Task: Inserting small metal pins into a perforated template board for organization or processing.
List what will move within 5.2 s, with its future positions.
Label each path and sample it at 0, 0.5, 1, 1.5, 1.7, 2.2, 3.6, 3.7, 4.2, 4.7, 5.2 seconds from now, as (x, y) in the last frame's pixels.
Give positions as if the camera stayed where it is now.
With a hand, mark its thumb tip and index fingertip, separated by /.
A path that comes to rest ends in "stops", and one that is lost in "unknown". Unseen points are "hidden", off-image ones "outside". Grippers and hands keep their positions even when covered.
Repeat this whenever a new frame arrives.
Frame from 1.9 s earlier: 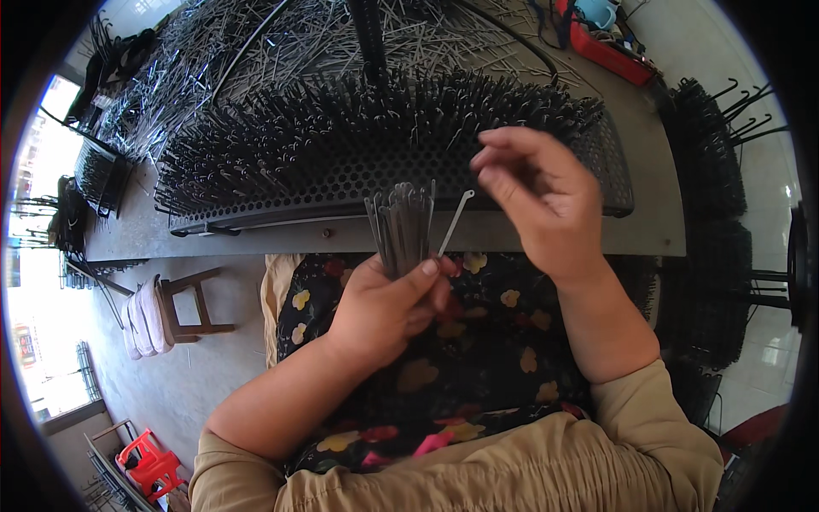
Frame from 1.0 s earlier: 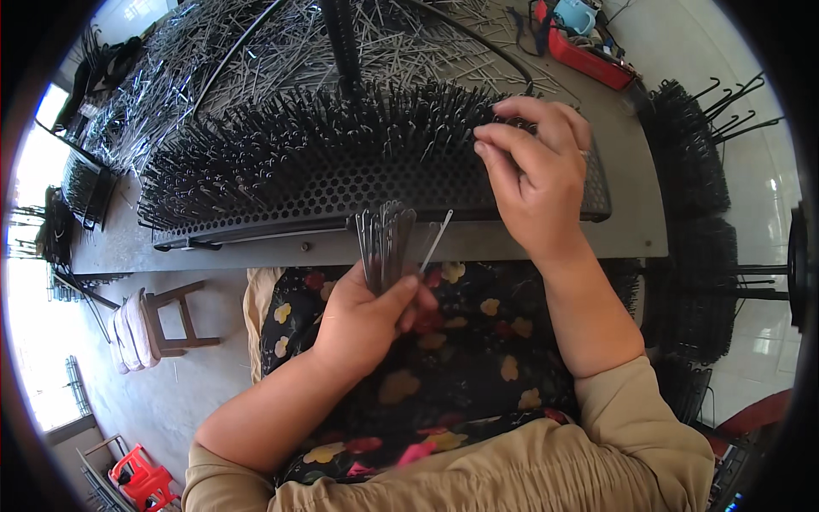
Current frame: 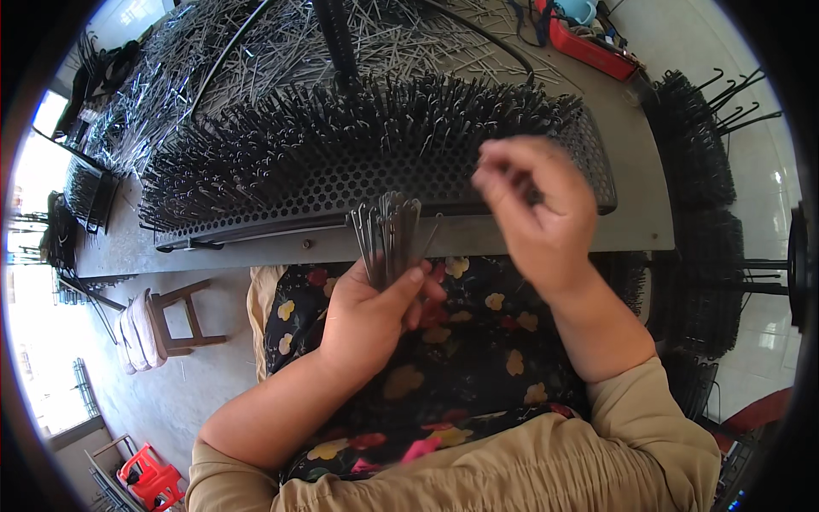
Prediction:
bundle of flat metal pins: (386, 238) (401, 241) (398, 240) (401, 241) (401, 237) (428, 239) (402, 241) (399, 242) (398, 240) (401, 242) (407, 245)
single metal pin: (430, 239) (538, 125) hidden hidden hidden hidden hidden hidden hidden hidden hidden
single metal pin: hidden (440, 228) (455, 231) (522, 124) hidden hidden hidden hidden hidden hidden hidden
single metal pin: hidden hidden hidden (451, 235) (451, 232) (555, 128) hidden hidden hidden hidden hidden
small bunch of metal pins: hidden hidden hidden hidden hidden hidden (462, 242) (458, 242) (569, 145) (580, 143) (562, 145)
left hand: (418, 273)/(423, 267) (427, 276)/(436, 259) (430, 271)/(437, 262) (430, 273)/(439, 272) (431, 271)/(440, 269) (448, 276)/(455, 266) (435, 275)/(435, 266) (432, 275)/(432, 267) (427, 271)/(430, 274) (428, 274)/(430, 274) (434, 275)/(435, 280)
right hand: (504, 166)/(498, 157) (535, 124)/(570, 96) (457, 251)/(455, 236) (535, 124)/(553, 100) (524, 150)/(526, 134) (556, 127)/(595, 97) (470, 231)/(465, 210) (465, 235)/(458, 211) (611, 136)/(611, 120) (624, 133)/(624, 118) (597, 135)/(596, 129)

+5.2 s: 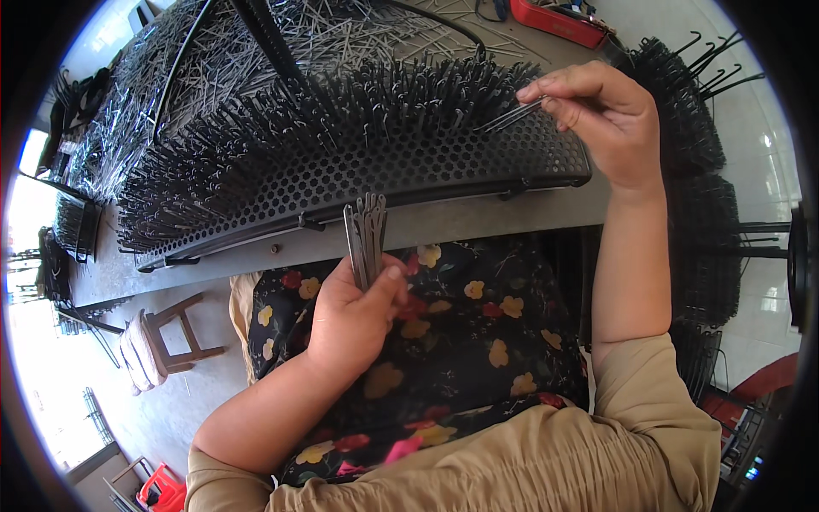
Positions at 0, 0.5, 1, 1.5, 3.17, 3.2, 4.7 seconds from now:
bundle of flat metal pins: (366, 239) (362, 238) (365, 237) (366, 237) (274, 256) (273, 256) (298, 259)
small bunch of metal pins: (513, 115) (492, 92) (483, 100) (490, 97) hidden hidden hidden
left hand: (396, 268)/(399, 272) (392, 268)/(394, 270) (393, 268)/(395, 270) (395, 269)/(398, 271) (303, 282)/(318, 277) (299, 282)/(314, 277) (312, 290)/(329, 285)
right hand: (553, 99)/(549, 93) (512, 88)/(506, 59) (509, 93)/(503, 70) (516, 91)/(509, 69) (542, 121)/(542, 102) (540, 125)/(541, 105) (300, 115)/(292, 99)

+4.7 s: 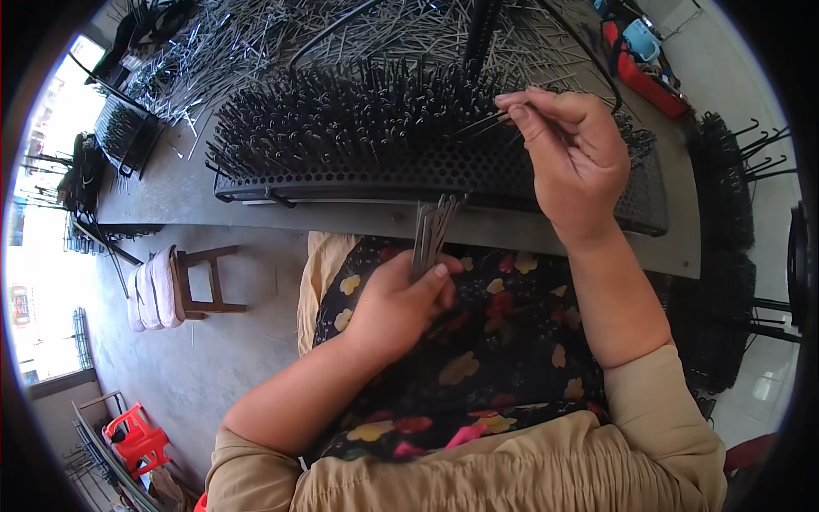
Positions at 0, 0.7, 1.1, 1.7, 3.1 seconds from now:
bundle of flat metal pins: (433, 234) (423, 232) (413, 225) (417, 235) (413, 226)
small bunch of metal pins: (485, 123) (439, 114) (448, 120) hidden hidden
small bunch of metal pins: hidden hidden hidden (445, 220) (504, 123)
left hand: (443, 268)/(456, 267) (439, 262)/(452, 264) (428, 255)/(442, 255) (440, 260)/(463, 250) (426, 249)/(436, 252)
right hand: (523, 110)/(531, 96) (462, 100)/(458, 94) (470, 110)/(457, 98) (452, 214)/(443, 197) (537, 107)/(540, 85)

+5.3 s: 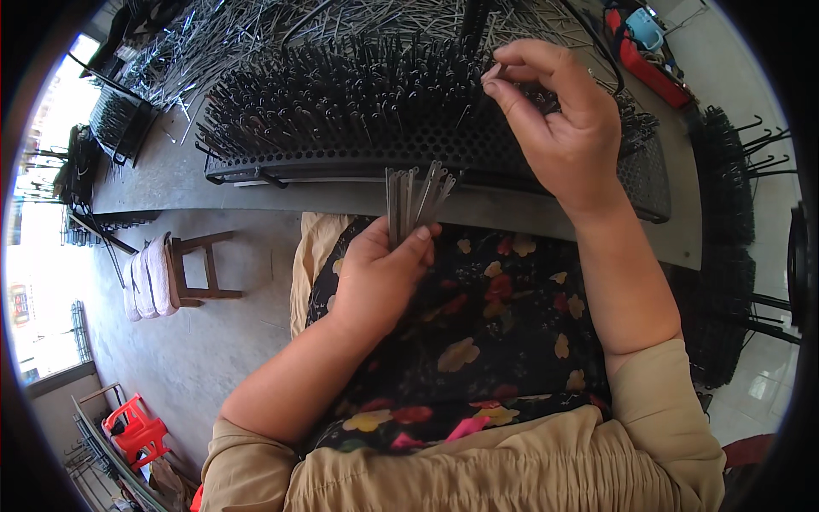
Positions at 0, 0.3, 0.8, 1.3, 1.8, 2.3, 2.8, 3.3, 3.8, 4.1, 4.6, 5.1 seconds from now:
bundle of flat metal pins: (412, 204) (411, 206) (409, 209) (421, 211) (402, 201) (385, 198) (388, 197) (392, 198) (412, 196) (424, 198) (450, 207) (447, 212)
small bunch of metal pins: hidden hidden (447, 198) (524, 127) (519, 108) (495, 97) hidden hidden hidden hidden hidden hidden
single metal pin: hidden hidden hidden (481, 187) (457, 175) (441, 166) (443, 168) (446, 168) (471, 168) (487, 166) (549, 108) hidden
left hand: (425, 230)/(434, 231) (427, 233)/(433, 233) (427, 231)/(439, 230) (438, 236)/(449, 237) (423, 226)/(432, 228) (408, 220)/(416, 223) (411, 221)/(419, 223) (413, 223)/(422, 223) (431, 222)/(441, 223) (439, 224)/(450, 222) (461, 234)/(471, 235) (467, 238)/(479, 237)
right hand: (501, 78)/(503, 61) (496, 89)/(498, 73) (457, 201)/(454, 182) (565, 106)/(573, 83) (551, 97)/(558, 78) (515, 90)/(504, 78) (505, 94)/(497, 83) (540, 101)/(535, 85) (526, 125)/(517, 107) (520, 143)/(521, 110) (574, 100)/(588, 87) (509, 176)/(510, 149)

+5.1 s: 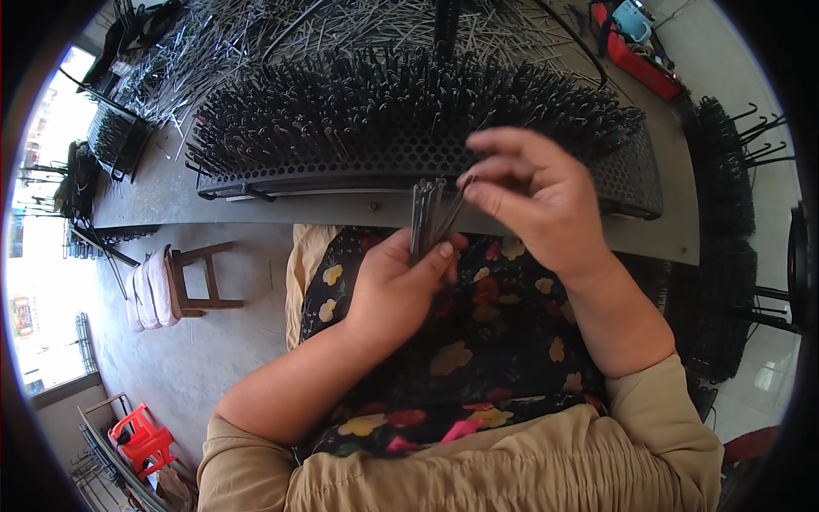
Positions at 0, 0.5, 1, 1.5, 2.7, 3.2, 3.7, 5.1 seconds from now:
bundle of flat metal pins: (425, 220) (428, 218) (422, 217) (423, 218) (446, 225) (470, 197) (456, 198) (476, 214)
small bunch of metal pins: (452, 212) (546, 119) (550, 122) (527, 129) hidden hidden hidden hidden
left hand: (445, 245)/(458, 244) (447, 248)/(460, 251) (443, 245)/(454, 248) (443, 246)/(454, 249) (451, 250)/(472, 249) (470, 225)/(486, 235) (461, 230)/(475, 234) (476, 244)/(493, 253)
right hand: (482, 181)/(482, 154) (598, 105)/(605, 93) (597, 115)/(606, 104) (573, 112)/(575, 107) (536, 138)/(524, 122) (554, 133)/(547, 110) (560, 139)/(555, 126) (552, 131)/(556, 122)

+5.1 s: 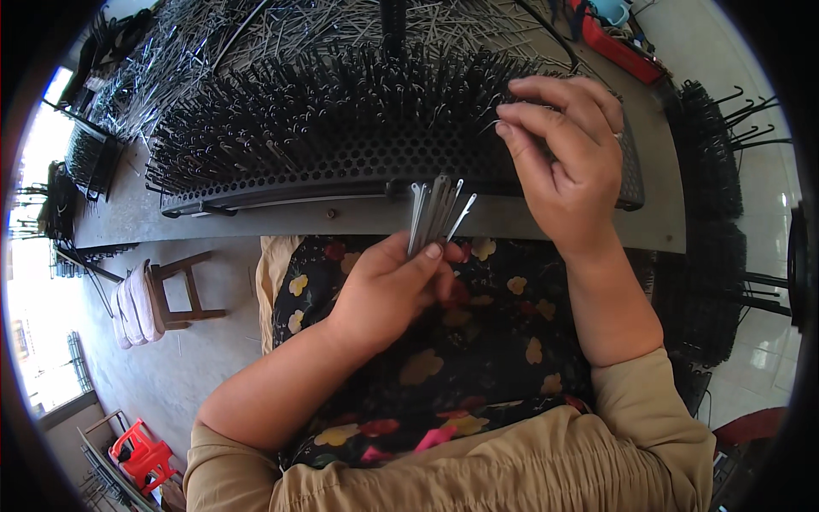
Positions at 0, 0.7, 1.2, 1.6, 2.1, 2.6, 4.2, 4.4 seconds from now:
bundle of flat metal pins: (434, 216) (450, 233) (441, 226) (438, 225) (436, 224) (432, 222) (415, 211) (409, 209)
small bunch of metal pins: hidden (512, 171) (565, 120) (567, 124) (548, 132) (512, 97) hidden hidden
left hand: (435, 249)/(454, 257) (449, 266)/(466, 269) (443, 260)/(455, 264) (442, 260)/(452, 264) (440, 258)/(451, 262) (437, 257)/(448, 261) (425, 246)/(437, 248) (417, 239)/(427, 241)
right hand: (512, 123)/(514, 113) (557, 130)/(542, 121) (619, 111)/(622, 94) (623, 122)/(627, 108) (601, 126)/(605, 118) (535, 91)/(531, 73) (566, 108)/(557, 74) (559, 119)/(543, 76)

